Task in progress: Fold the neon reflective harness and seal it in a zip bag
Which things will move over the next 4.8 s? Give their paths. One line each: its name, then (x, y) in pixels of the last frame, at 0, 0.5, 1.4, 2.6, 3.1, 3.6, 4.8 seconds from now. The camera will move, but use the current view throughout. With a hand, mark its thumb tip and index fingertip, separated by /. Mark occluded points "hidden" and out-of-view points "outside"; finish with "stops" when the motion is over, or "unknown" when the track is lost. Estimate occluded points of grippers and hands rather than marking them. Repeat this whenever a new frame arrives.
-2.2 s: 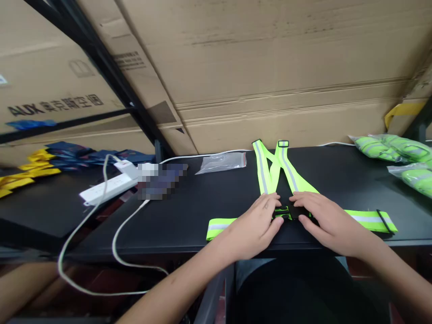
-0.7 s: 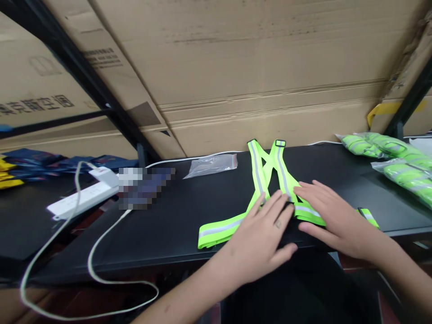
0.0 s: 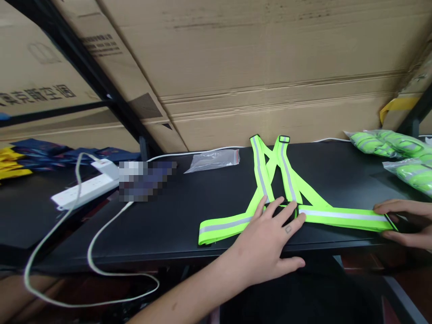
neon reflective harness: (281, 191) (282, 192) (281, 191) (273, 185) stops
left hand: (308, 265)/(308, 216) (309, 268)/(307, 213) (309, 267)/(310, 217) (277, 251)/(275, 240) (281, 255)/(282, 209) (273, 251)/(271, 212) (242, 204)/(231, 188)
right hand: (383, 231)/(376, 214) (380, 235)/(368, 199) (366, 174)/(361, 158) (277, 216)/(268, 213) (290, 216)/(272, 209) (272, 238)/(266, 207) (274, 226)/(274, 209)

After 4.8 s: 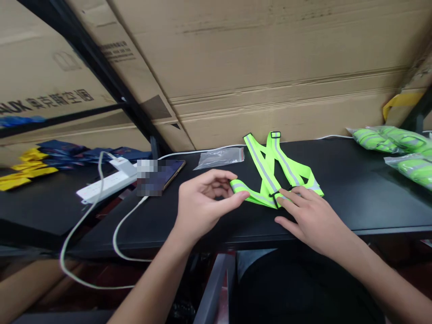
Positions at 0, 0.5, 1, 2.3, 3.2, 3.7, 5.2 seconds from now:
neon reflective harness: (277, 176) (281, 176) (291, 181) (282, 176) (284, 177) (281, 176) (281, 174)
left hand: (248, 194)/(238, 181) (238, 204)/(243, 189) (318, 175)/(302, 159) (293, 207)/(296, 197) (285, 205)/(286, 204) (282, 206)/(298, 191) (302, 208)/(307, 193)
right hand: (278, 216)/(277, 202) (273, 224)/(278, 202) (267, 235)/(280, 208) (315, 204)/(309, 198) (312, 204)/(309, 197) (312, 197)/(306, 191) (295, 165)/(293, 164)

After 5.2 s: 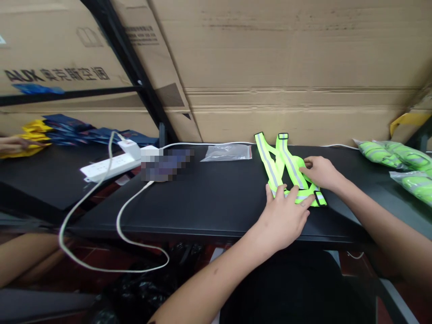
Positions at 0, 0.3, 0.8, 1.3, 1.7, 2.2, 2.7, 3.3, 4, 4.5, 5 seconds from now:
neon reflective harness: (288, 176) (287, 176) (287, 177) (289, 177) (291, 178) (295, 178) (294, 183) (294, 184) (303, 198) (295, 190) (297, 192)
left hand: (308, 211)/(313, 197) (308, 211)/(313, 197) (310, 213)/(314, 197) (307, 210)/(315, 200) (308, 212)/(316, 202) (310, 216)/(320, 203) (291, 211)/(304, 202) (288, 216)/(295, 210) (290, 229)/(298, 219) (282, 197)/(285, 192) (303, 209)/(294, 193)
right hand: (301, 169)/(299, 168) (297, 163)/(294, 166) (301, 167)/(299, 170) (303, 169)/(308, 182) (324, 182)/(317, 171) (317, 214)/(316, 187) (321, 219)/(309, 204) (327, 216)/(317, 206) (336, 239)/(322, 230) (315, 198)/(306, 192) (310, 192)/(307, 192)

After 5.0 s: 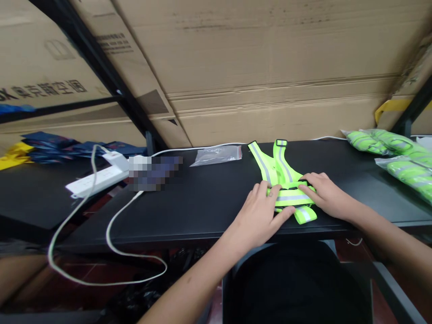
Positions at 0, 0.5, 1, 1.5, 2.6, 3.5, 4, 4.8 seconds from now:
left hand: (291, 204)/(283, 189) (290, 205)/(285, 185) (292, 207)/(282, 189) (292, 206)/(286, 193) (296, 214)/(294, 201) (294, 213)/(304, 194) (304, 230)/(302, 203) (304, 218)/(299, 208)
right hand: (299, 186)/(298, 187) (299, 183)/(307, 196) (300, 185)/(303, 198) (306, 194)/(304, 194) (301, 191)/(306, 183) (308, 197)/(312, 191) (324, 199)/(320, 187) (309, 215)/(294, 204)

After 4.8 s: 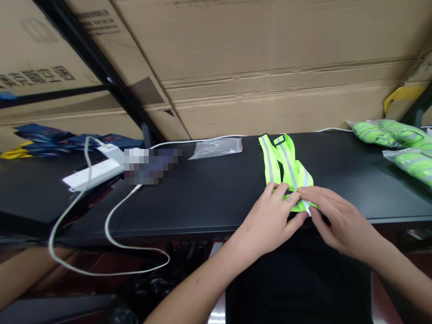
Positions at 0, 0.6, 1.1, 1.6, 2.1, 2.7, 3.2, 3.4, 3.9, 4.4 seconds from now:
neon reflective harness: (288, 182) (289, 184) (292, 187) (292, 179) (295, 183) (294, 201) (294, 187) (294, 185) (299, 195) (300, 201)
left hand: (307, 213)/(301, 202) (298, 231)/(288, 206) (284, 203)/(286, 198) (281, 177)/(283, 176) (298, 206)/(286, 190) (285, 232)/(286, 208) (286, 187)/(273, 200) (287, 180)/(277, 183) (294, 197)/(279, 189) (296, 222)/(288, 197)
right hand: (312, 210)/(297, 198) (309, 225)/(299, 209) (307, 209)/(299, 198) (299, 179)/(291, 174) (318, 198)/(307, 186) (313, 240)/(310, 204) (299, 187)/(305, 190) (296, 179)/(302, 181) (311, 201)/(306, 197) (323, 198)/(309, 186)

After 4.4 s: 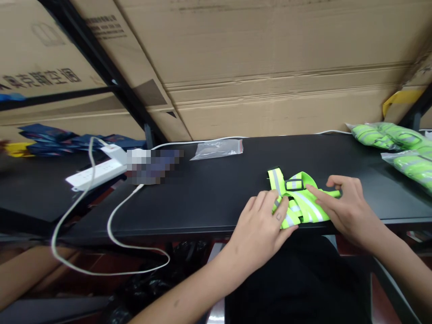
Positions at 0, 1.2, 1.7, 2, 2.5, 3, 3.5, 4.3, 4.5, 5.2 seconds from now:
neon reflective harness: (300, 202) (304, 197) (305, 198) (305, 200) (306, 200) (306, 201) (306, 199) (307, 209) (308, 201) (290, 186)
left hand: (296, 223)/(288, 198) (285, 217)/(303, 201) (286, 217)/(303, 201) (297, 221)/(305, 202) (301, 220)/(305, 203) (303, 222)/(305, 203) (301, 220)/(304, 200) (294, 225)/(305, 208) (296, 207)/(303, 197) (285, 166)/(285, 164)
right hand: (323, 199)/(308, 188) (324, 189)/(323, 194) (331, 178)/(330, 180) (321, 189)/(322, 192) (317, 192)/(317, 196) (319, 196)/(314, 198) (326, 199)/(306, 191) (322, 229)/(314, 211) (318, 213)/(313, 202) (288, 196)/(280, 168)

